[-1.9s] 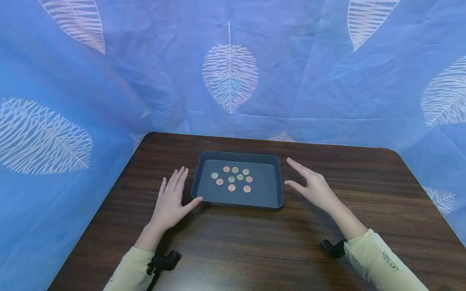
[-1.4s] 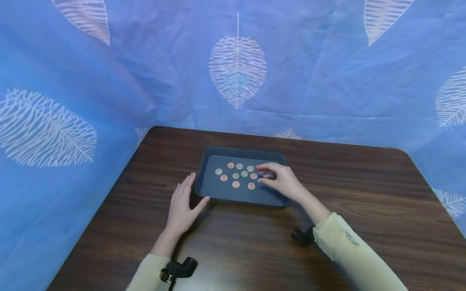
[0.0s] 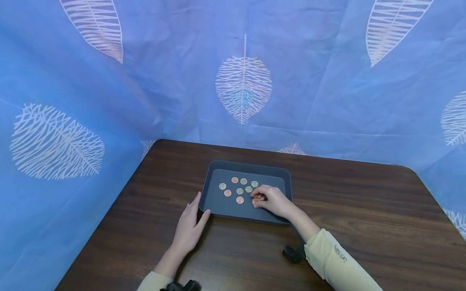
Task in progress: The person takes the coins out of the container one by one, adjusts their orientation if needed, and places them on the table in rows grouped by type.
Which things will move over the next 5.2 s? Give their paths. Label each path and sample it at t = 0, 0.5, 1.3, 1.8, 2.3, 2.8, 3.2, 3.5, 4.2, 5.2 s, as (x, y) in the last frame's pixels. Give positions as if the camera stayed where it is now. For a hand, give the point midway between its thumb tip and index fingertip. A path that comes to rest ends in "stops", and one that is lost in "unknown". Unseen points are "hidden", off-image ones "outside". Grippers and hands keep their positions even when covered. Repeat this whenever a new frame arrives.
copper coin: (256, 201) (257, 201) (263, 191) (297, 178) (300, 185) stops
right hand: (257, 201) (257, 203) (267, 191) (301, 177) (304, 184) (305, 185) (306, 186) (303, 180) (265, 181) (261, 191)

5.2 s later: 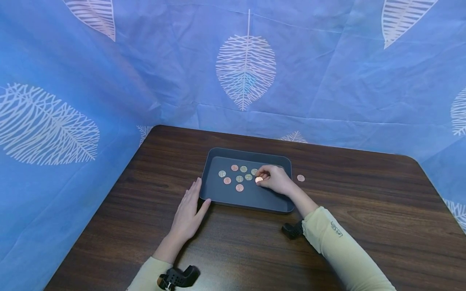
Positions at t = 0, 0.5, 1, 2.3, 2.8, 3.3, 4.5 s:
copper coin: (258, 179) (259, 180) (263, 176) (312, 179) stops
right hand: (262, 180) (261, 180) (266, 176) (315, 176) (315, 179) (315, 179) (313, 172)

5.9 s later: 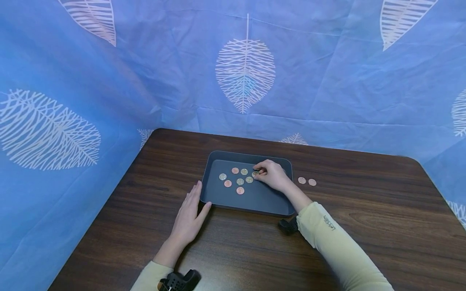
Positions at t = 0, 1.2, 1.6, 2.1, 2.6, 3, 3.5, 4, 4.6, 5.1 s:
gold coin: (255, 175) (255, 176) (255, 177) (255, 177) (262, 177) (279, 176) (301, 187) (299, 192) stops
right hand: (259, 173) (260, 176) (261, 178) (259, 176) (266, 176) (283, 173) (305, 184) (304, 190) (304, 190) (304, 173)

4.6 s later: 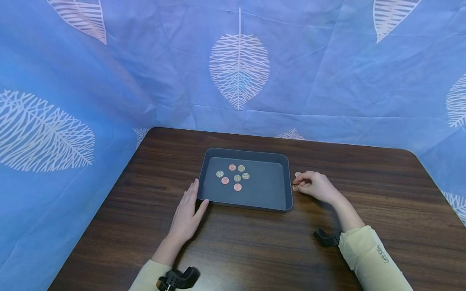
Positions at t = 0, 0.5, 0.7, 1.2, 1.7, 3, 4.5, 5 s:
right hand: (301, 185) (300, 169) (292, 165) (256, 168) (249, 174) (252, 178) stops

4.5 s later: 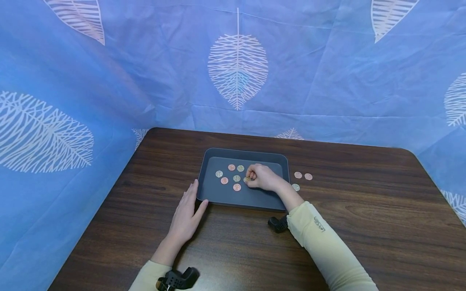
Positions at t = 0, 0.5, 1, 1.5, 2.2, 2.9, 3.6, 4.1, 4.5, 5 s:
gold coin: (247, 179) (246, 179) (247, 180) (248, 180) (262, 174) (303, 180) (305, 187) stops
right hand: (252, 181) (252, 181) (252, 181) (254, 180) (266, 172) (307, 176) (310, 186) (310, 188) (310, 187) (297, 171)

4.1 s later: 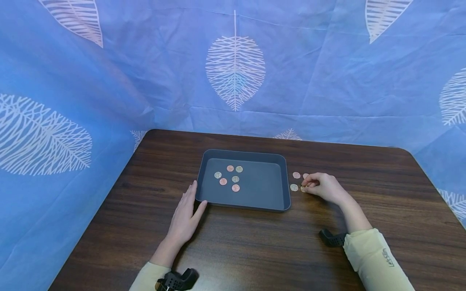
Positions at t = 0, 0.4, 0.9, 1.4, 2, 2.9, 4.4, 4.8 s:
copper coin: (235, 188) (235, 188) (235, 188) (235, 188) (235, 188) (236, 188) (296, 174) (314, 178)
right hand: (308, 188) (309, 187) (296, 171) (262, 173) (240, 186) (241, 189) (302, 172) (318, 175)

